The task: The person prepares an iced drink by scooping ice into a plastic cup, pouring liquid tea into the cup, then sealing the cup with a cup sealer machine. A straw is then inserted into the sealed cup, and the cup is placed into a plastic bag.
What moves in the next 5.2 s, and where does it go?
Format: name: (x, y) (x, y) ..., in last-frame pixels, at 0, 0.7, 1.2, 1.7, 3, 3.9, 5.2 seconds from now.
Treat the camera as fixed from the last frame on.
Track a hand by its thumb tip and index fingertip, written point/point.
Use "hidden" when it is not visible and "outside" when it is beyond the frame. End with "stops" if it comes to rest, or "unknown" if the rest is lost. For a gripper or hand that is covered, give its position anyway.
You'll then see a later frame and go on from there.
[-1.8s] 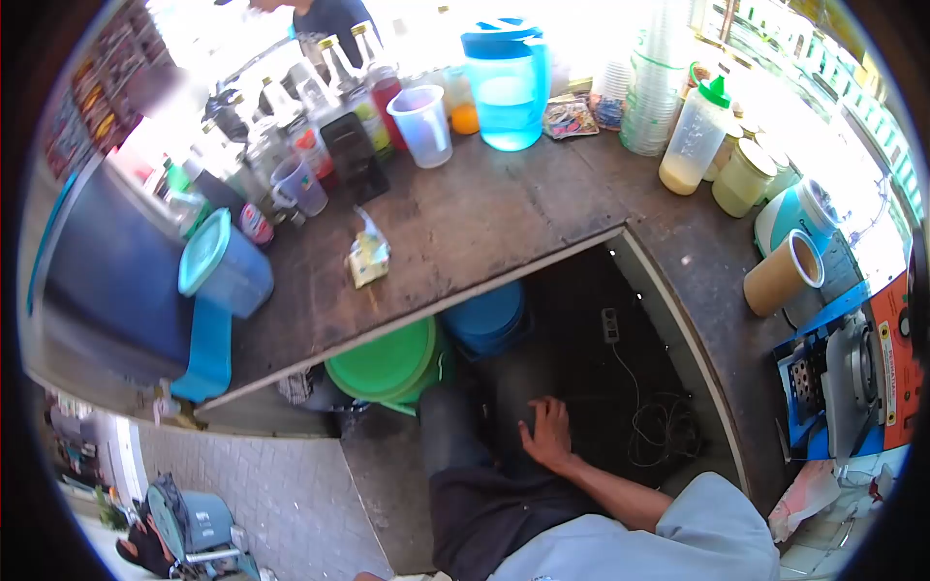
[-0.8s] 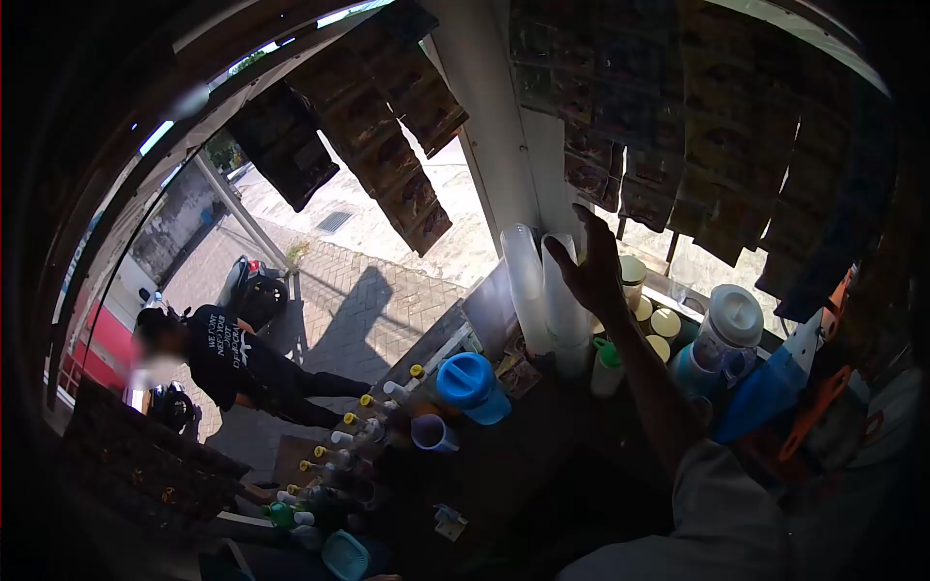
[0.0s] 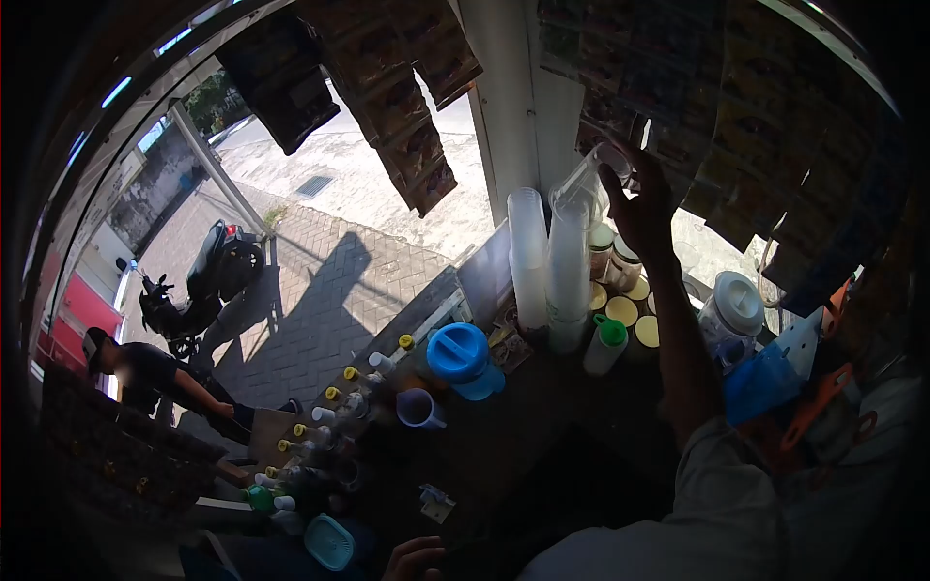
clear plastic cup: (589, 182) (422, 558) (410, 553) stops
round green lid: hidden hidden hidden hidden (469, 527) (478, 535) (522, 461)
left hand: (435, 565)/(440, 551) (446, 561)/(402, 543) (429, 544)/(398, 549) outside outside outside/(477, 574) (516, 570)/(505, 572)
right hand: (603, 170)/(617, 137) (445, 529)/(432, 544) (532, 526)/(535, 520) (514, 505)/(513, 490) (501, 549)/(503, 532) (474, 541)/(473, 525) (503, 451)/(502, 453)

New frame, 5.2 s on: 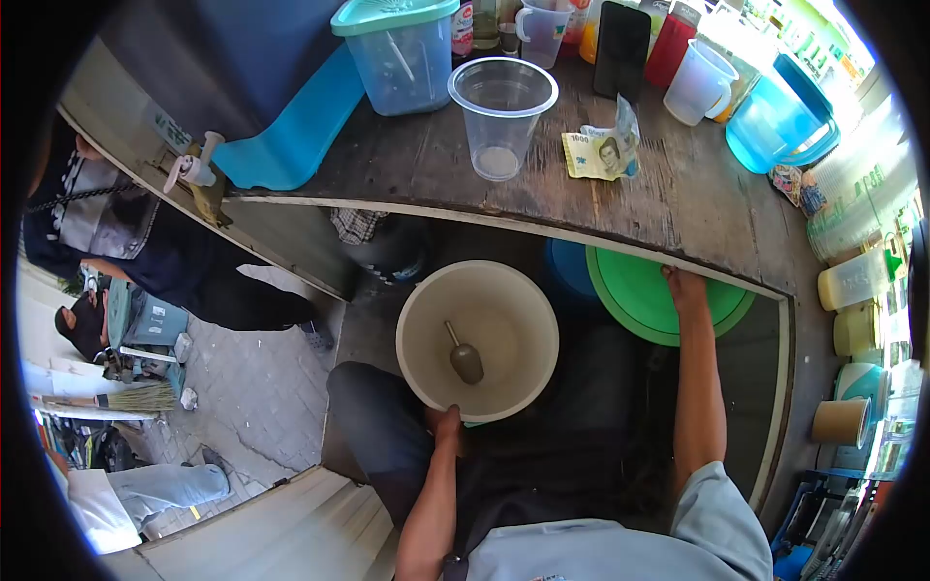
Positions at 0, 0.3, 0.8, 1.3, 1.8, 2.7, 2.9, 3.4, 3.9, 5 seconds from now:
clear plastic cup: (501, 116) (501, 116) (501, 116) (501, 116) (501, 116) (501, 116) (501, 116) (501, 116) (482, 109) (455, 364)
round green lid: (666, 290) (621, 283) (513, 256) stops
metal ice scoop: (465, 360) (465, 360) (465, 360) (460, 370) (475, 365) (458, 348) (462, 341) (464, 341) (504, 375) (534, 367)
left hand: (457, 406)/(441, 394) (430, 388)/(426, 392) (397, 377)/(406, 385) (406, 381)/(412, 388) (405, 382)/(411, 388) (399, 380)/(409, 390) (405, 379)/(411, 385) (427, 336)/(389, 328) (552, 143)/(462, 81) (464, 382)/(449, 344)
right hand: (678, 248)/(676, 247) (591, 254)/(591, 247) (502, 296)/(497, 274) (451, 359)/(450, 357) (491, 355)/(492, 351) (473, 358)/(480, 361) (480, 348)/(481, 353) (496, 348)/(501, 354) (549, 386)/(547, 380) (588, 377)/(586, 372)

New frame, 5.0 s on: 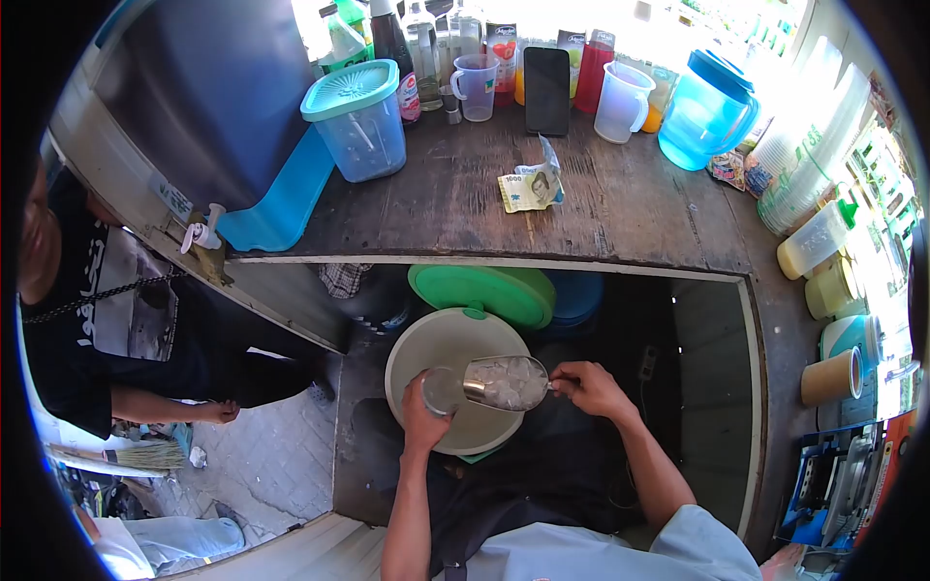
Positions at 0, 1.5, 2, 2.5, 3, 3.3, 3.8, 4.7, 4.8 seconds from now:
clear plastic cup: (440, 391) (311, 432) (313, 435) (355, 397) (442, 388) (433, 390) (325, 416) (320, 430) (320, 431)
metal ice scoop: (507, 382) (475, 387) (448, 386) (444, 374) (494, 378) (487, 383) (466, 392) (478, 411) (466, 412)
left hand: (450, 405)/(431, 372) (323, 429)/(290, 434) (331, 424)/(291, 433) (375, 391)/(332, 385) (457, 398)/(420, 371) (452, 400)/(413, 374) (345, 403)/(307, 402) unknown
right hand: (557, 384)/(555, 381) (482, 399)/(486, 397) (466, 391)/(470, 390) (483, 367)/(474, 363) (564, 371)/(542, 362) (555, 375)/(539, 372) (480, 395)/(480, 393) (489, 410)/(491, 406) (480, 411)/(485, 407)

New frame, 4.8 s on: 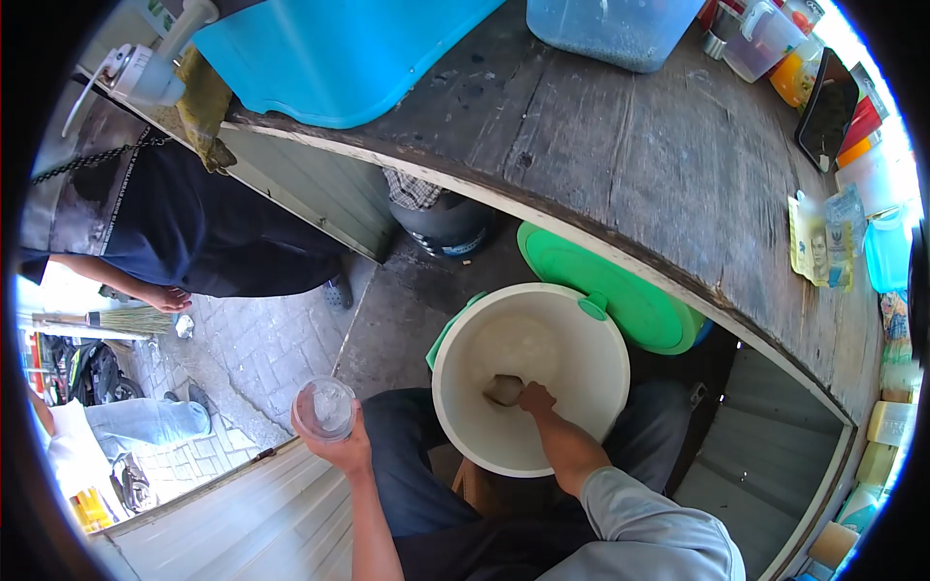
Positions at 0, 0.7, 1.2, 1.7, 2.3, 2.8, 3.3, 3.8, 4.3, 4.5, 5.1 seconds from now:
clear plastic cup: (327, 410) (327, 409) (322, 425) (366, 387) (514, 404) (452, 394) (321, 406) (328, 405) (346, 393) (362, 382) (477, 430)
metal ice scoop: (506, 389) (502, 393) (502, 345) (508, 336) (603, 429) (629, 419) (538, 337) (528, 341) (510, 337) (504, 335) (653, 507)
left hand: (354, 401)/(299, 395) (355, 402)/(301, 396) (349, 417)/(294, 411) (396, 387)/(334, 370) (539, 438)/(517, 390) (490, 424)/(441, 380) (345, 396)/(293, 394) (357, 395)/(303, 391) (372, 389)/(315, 377) (392, 381)/(331, 367) (513, 470)/(451, 423)
right hand: (522, 395)/(529, 392) (510, 405)/(518, 399) (497, 381)/(502, 383) (529, 365)/(524, 359) (686, 456)/(673, 443) (701, 468)/(695, 446) (550, 353)/(552, 344) (529, 354)/(533, 359) (526, 361)/(521, 359) (532, 367)/(523, 364) (751, 524)/(731, 508)

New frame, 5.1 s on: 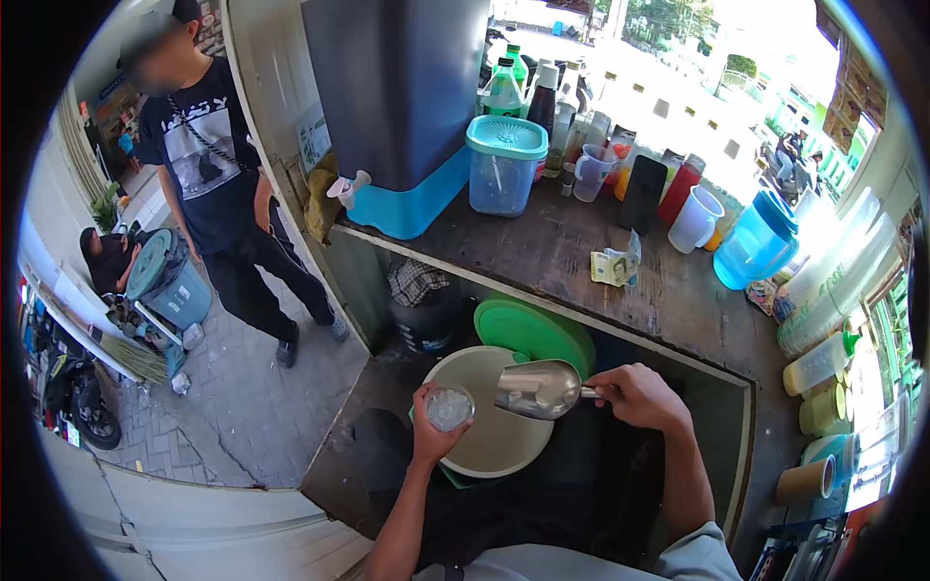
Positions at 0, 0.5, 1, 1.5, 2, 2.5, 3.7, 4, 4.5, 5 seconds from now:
clear plastic cup: (448, 408) (466, 404) (481, 215) (497, 218) stops
metal ice scoop: (539, 389) (563, 401) hidden hidden hidden hidden (492, 452) stops
translucent white measuring jug: (695, 219) (695, 219) (695, 219) (695, 219) (695, 219) (695, 219) (361, 259) (363, 248) stops
left hand: (470, 421)/(434, 385) (492, 420)/(462, 382) (514, 229)/(480, 174) (481, 283)/(438, 244) unknown
right hand: (608, 392)/(588, 385) (615, 421)/(604, 412) (492, 456)/(493, 450) (492, 457)/(492, 453) unknown

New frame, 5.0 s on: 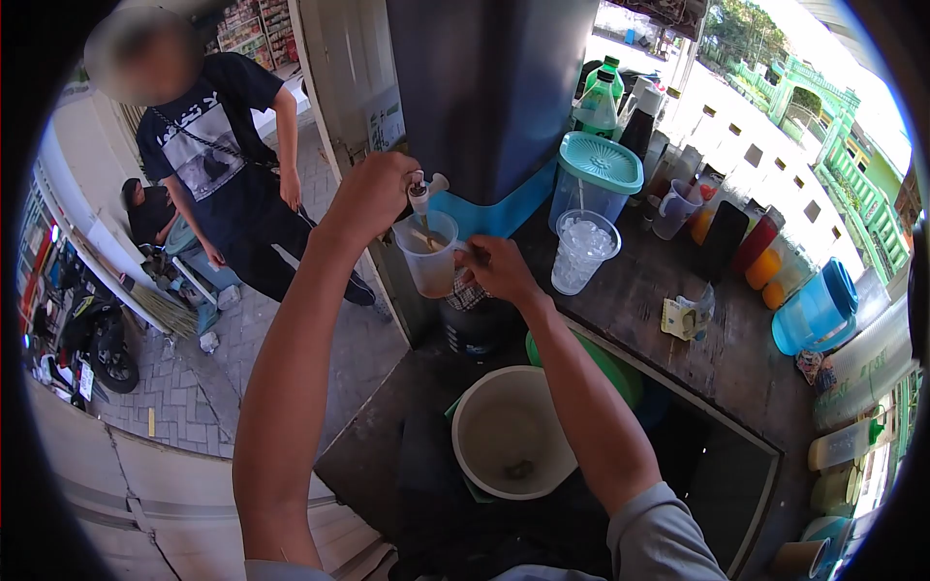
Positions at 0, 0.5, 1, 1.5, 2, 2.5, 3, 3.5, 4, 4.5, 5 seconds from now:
translucent white measuring jug: (429, 254) (429, 253) (432, 254) (429, 252) (428, 254) (429, 255) (432, 271) (658, 273) (679, 230) (667, 221) (668, 222)
left hand: (412, 174)/(415, 175) (407, 179)/(413, 175) (411, 205)/(415, 195) (419, 197)/(414, 193) (419, 187)/(409, 185) (419, 186)/(409, 187) (376, 313)/(356, 300) (415, 448)/(365, 438) stops
right hand: (458, 254)/(466, 262) (460, 256)/(467, 264) (461, 254)/(467, 261) (460, 255)/(467, 260) (460, 254)/(465, 260) (460, 254)/(466, 260) (463, 274)/(470, 280) (717, 237)/(709, 232) (703, 195)/(698, 181) (686, 186)/(680, 177) (682, 186)/(678, 176)

